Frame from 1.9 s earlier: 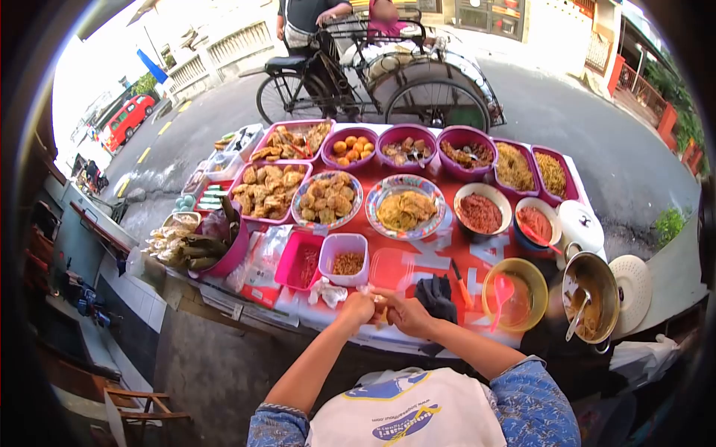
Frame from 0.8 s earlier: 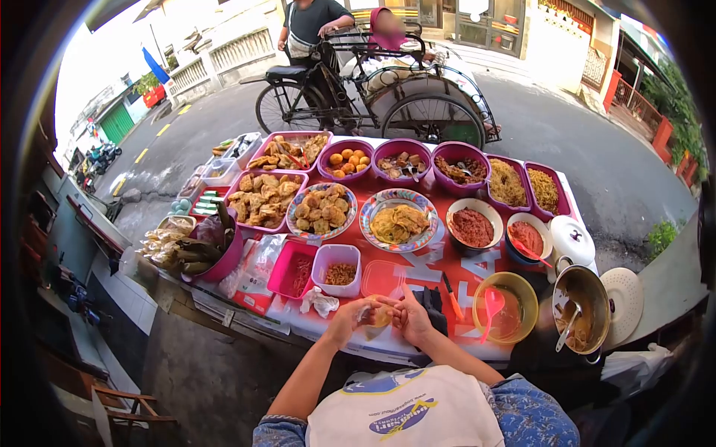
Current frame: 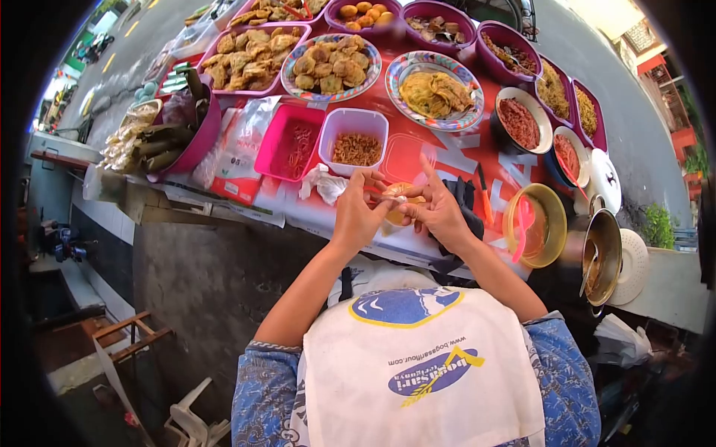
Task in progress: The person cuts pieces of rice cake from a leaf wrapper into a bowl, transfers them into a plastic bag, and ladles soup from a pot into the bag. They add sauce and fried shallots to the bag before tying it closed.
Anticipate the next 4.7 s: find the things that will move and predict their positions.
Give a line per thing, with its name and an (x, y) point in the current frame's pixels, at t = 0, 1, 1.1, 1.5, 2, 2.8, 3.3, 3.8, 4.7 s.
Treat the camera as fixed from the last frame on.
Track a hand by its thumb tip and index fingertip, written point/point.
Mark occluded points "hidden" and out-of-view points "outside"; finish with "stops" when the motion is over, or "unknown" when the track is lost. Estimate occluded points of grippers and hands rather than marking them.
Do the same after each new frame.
left hand: (392, 198)/(384, 177) (410, 202)/(405, 192) (405, 199)/(400, 191) (401, 194)/(393, 189) (408, 197)/(401, 185) (398, 197)/(388, 198) (394, 200)/(382, 204) (396, 195)/(392, 179) (404, 199)/(400, 195)
right hand: (405, 205)/(426, 155) (442, 190)/(431, 178) (430, 193)/(439, 165) (409, 196)/(418, 144) (418, 200)/(427, 177) (403, 198)/(417, 141) (401, 192)/(406, 154) (398, 193)/(405, 154) (426, 191)/(426, 173)

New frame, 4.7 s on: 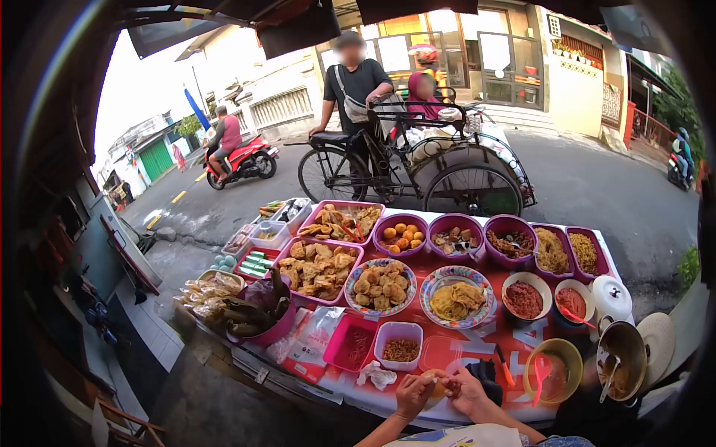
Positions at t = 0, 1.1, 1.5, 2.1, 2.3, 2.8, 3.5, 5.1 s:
left hand: (434, 379)/(431, 377) (434, 382)/(425, 383) (430, 379)/(423, 381) (448, 353)/(444, 352) (458, 359)/(454, 351) (490, 369)/(487, 363) (479, 390)/(484, 378) unknown
right hand: (450, 372)/(451, 360) (429, 376)/(440, 352) (453, 394)/(464, 364) (446, 392)/(457, 377) (473, 390)/(483, 372) (487, 371)/(485, 365) unknown

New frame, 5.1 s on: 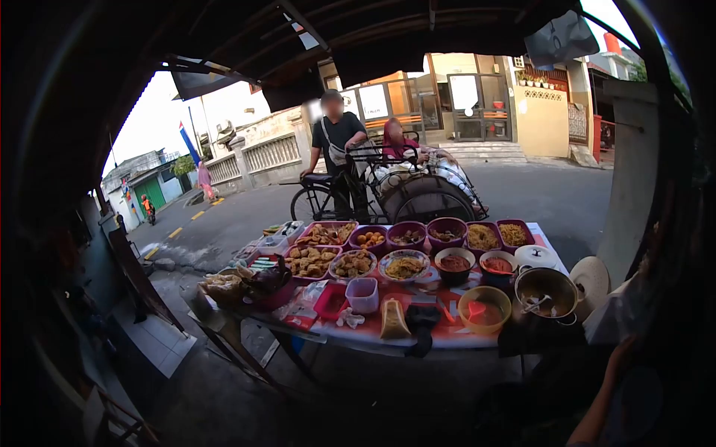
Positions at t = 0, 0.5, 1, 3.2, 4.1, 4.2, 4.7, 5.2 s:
translucent plastic carrier bag: hidden hidden (611, 311) (391, 411) (328, 334) (335, 321) (332, 327) (332, 345)

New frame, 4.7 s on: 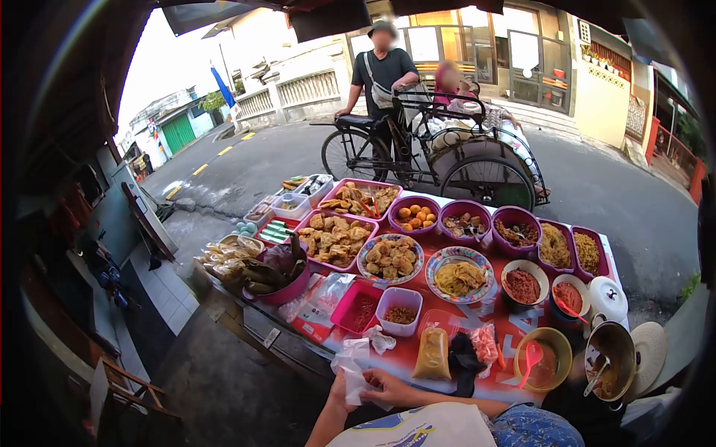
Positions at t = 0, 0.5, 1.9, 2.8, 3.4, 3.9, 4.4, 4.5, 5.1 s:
small plastic bag of yellow soup: (433, 353) (433, 353) (433, 353) (431, 354) (433, 356) (438, 361) (399, 382) (398, 392) (412, 379)
translucent plastic carrier bag: (352, 369) (348, 394) (324, 381) (316, 410) (333, 409) (345, 388) (391, 411) (383, 416) (404, 376)
left hand: (341, 359)/(366, 361) (313, 393)/(312, 392) (297, 412)/(287, 400) (314, 403)/(315, 406) (317, 397)/(314, 400) (324, 366)/(324, 362) (363, 373)/(372, 368) (361, 382)/(370, 377) (400, 356)/(410, 345)
right hand: (364, 382)/(363, 378) (364, 378)/(366, 383) (335, 386)/(329, 369) (431, 333)/(442, 327) (432, 323)/(433, 326) (452, 347)/(446, 347) (443, 364)/(429, 366) (427, 378)/(416, 378) (420, 369)/(420, 366)

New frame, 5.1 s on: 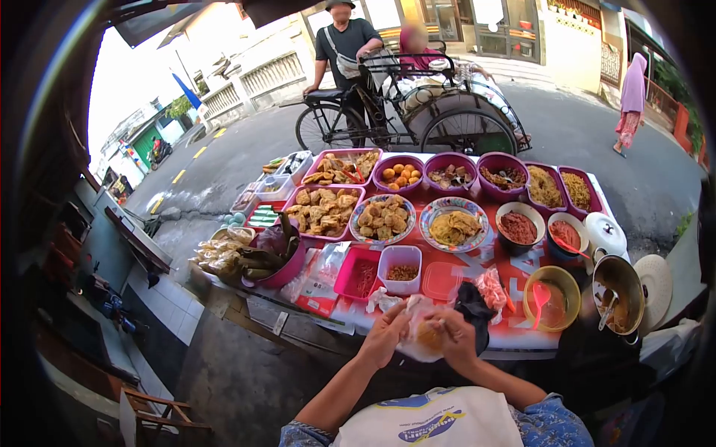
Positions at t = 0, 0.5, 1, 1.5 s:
small plastic bag of yellow soup: (426, 333) (441, 294) (448, 287) (446, 285)
translucent plastic carrier bag: (418, 331) (444, 298) (453, 298) (448, 291)
small packet of pink crackers: (491, 291) (491, 291) (491, 291) (495, 272)
left hand: (410, 310)/(418, 298) (441, 304)/(435, 287) (441, 292)/(435, 288) (438, 278)/(437, 272)
right hand: (433, 321)/(433, 317) (438, 291)/(439, 289) (480, 303)/(475, 291) (495, 280)/(504, 258)

